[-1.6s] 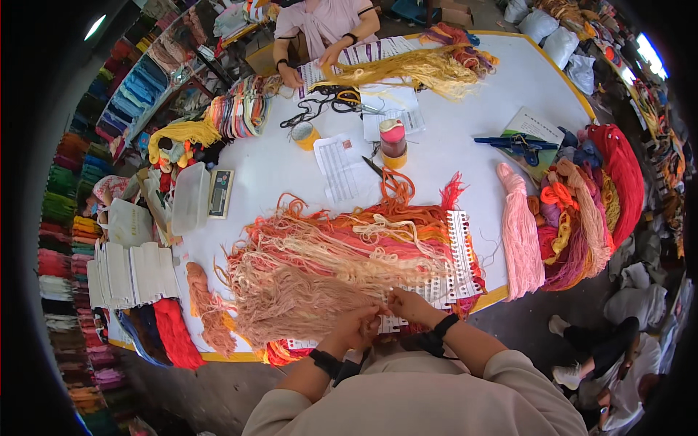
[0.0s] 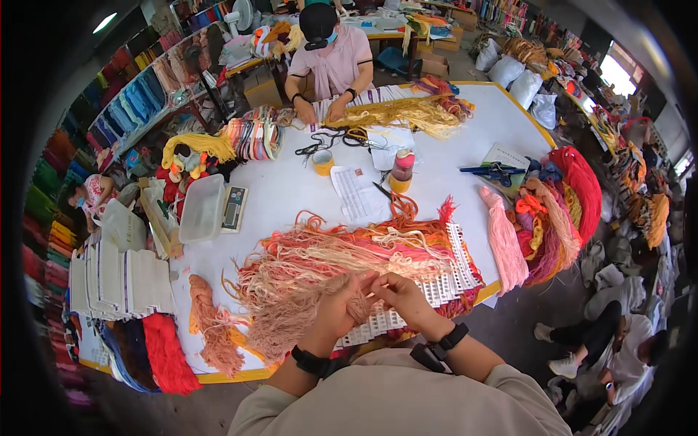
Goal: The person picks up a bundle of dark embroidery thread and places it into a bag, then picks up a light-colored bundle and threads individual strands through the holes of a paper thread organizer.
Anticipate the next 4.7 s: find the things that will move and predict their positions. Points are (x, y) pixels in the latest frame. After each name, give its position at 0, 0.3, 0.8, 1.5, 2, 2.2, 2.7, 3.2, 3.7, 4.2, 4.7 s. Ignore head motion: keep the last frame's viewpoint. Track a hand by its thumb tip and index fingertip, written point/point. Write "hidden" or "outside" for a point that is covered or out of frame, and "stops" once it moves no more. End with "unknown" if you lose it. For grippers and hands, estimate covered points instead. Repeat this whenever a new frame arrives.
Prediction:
light tan embroidery thread bundle: (299, 313) (299, 314) (316, 305) (334, 297) (313, 302) (306, 305) (332, 306) (337, 299) (343, 298) (331, 299) (325, 292)
left hand: (355, 277)/(372, 274) (363, 280)/(377, 274) (380, 273)/(389, 267) (397, 268)/(400, 263) (276, 291)/(284, 292) (277, 290)/(284, 286) (408, 297)/(408, 303) (398, 294)/(400, 297) (415, 296)/(420, 293) (368, 291)/(368, 294) (350, 269)/(360, 264)
right hand: (373, 292)/(373, 289) (374, 293)/(373, 289) (397, 278)/(394, 278) (406, 272)/(404, 274) (486, 243)/(488, 240) (546, 233)/(543, 230) (414, 297)/(413, 295) (414, 297)/(415, 296) (412, 299)/(410, 295) (411, 302)/(412, 301) (405, 285)/(405, 281)

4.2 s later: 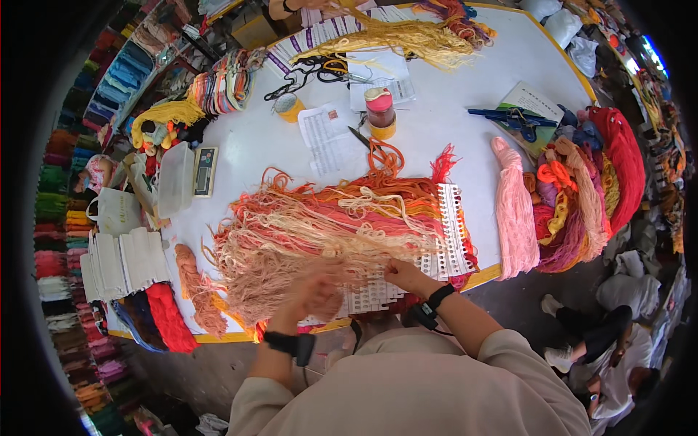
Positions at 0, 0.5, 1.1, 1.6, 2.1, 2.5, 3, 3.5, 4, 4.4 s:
light tan embroidery thread bundle: (281, 283) (259, 290) (251, 304) (260, 298) (272, 283) (292, 280) (300, 278) (299, 280) (282, 282) (282, 283)
left hand: (325, 273)/(327, 275) (281, 267)/(302, 253) (312, 272)/(336, 259) (328, 270)/(345, 258) (221, 269)/(231, 270) (375, 275)/(377, 282) (387, 278)/(387, 280) (391, 283)/(397, 282) (327, 273)/(334, 282) (351, 285)/(356, 300)
right hand: (386, 279)/(388, 276) (367, 270)/(370, 262) (338, 275)/(333, 276) (344, 278)/(342, 279) (540, 218)/(534, 218) (418, 258)/(417, 256) (394, 272)/(395, 266) (390, 273)/(390, 265) (392, 284)/(396, 273) (388, 281)/(397, 271)

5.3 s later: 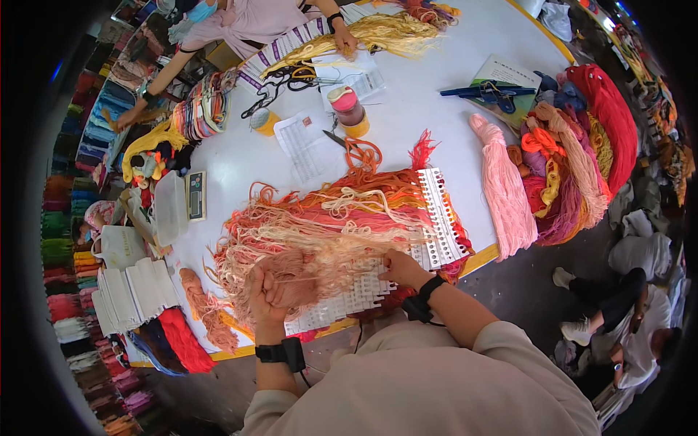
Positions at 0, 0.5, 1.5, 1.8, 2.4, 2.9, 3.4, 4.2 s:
light tan embroidery thread bundle: (284, 281) (249, 286) (245, 312) (256, 293) (301, 282) (303, 280) (301, 279) (275, 280)
left hand: (252, 271)/(263, 269) (218, 265)/(220, 267) (287, 276)/(301, 272) (206, 275)/(213, 274) (394, 267)/(392, 272) (391, 260)/(390, 263) (378, 265)/(386, 263) (236, 267)/(241, 269)
right hand: (381, 278)/(389, 266) (384, 276)/(393, 264) (340, 278)/(337, 281) (570, 231)/(570, 233) (405, 256)/(405, 252) (399, 255)/(398, 252) (398, 260)/(401, 257) (398, 269)/(398, 257)

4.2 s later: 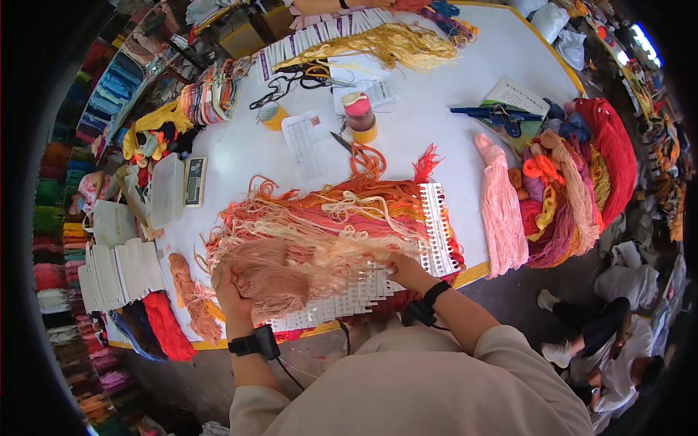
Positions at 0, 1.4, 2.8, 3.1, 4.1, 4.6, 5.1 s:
light tan embroidery thread bundle: (267, 278) (259, 281) (308, 278) (307, 279) (265, 289) (265, 293) (280, 284)
left hand: (230, 261)/(235, 264) (211, 260)/(220, 261) (391, 276)/(395, 273) (401, 282)/(407, 281) (307, 260)/(323, 244) (335, 266)/(350, 249) (358, 261)/(366, 249)
right hand: (388, 278)/(389, 266) (576, 250)/(574, 248) (395, 270)/(395, 261) (394, 269)/(394, 263) (366, 267)/(367, 261) (356, 274)/(354, 274) (374, 262)/(371, 262)

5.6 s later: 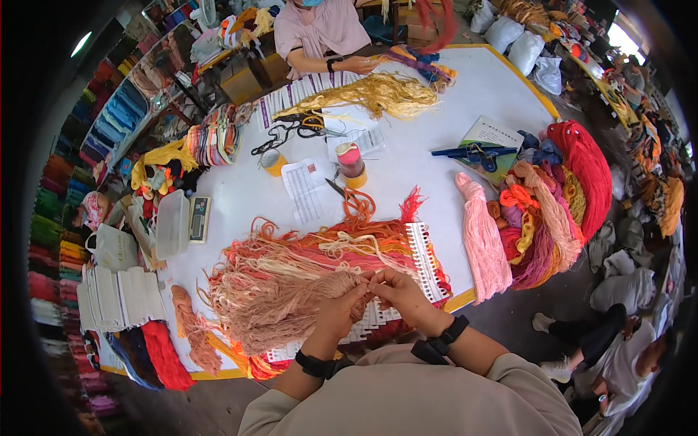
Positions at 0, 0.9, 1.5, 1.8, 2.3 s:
light tan embroidery thread bundle: (292, 304) (280, 304) (306, 304) stops
left hand: (362, 285)/(369, 275) (237, 289)/(244, 288) (389, 301)/(390, 306) (386, 301)/(385, 303) (395, 307)/(395, 301)
right hand: (372, 285)/(370, 287) (539, 248)/(534, 245) (398, 298)/(399, 293) stops

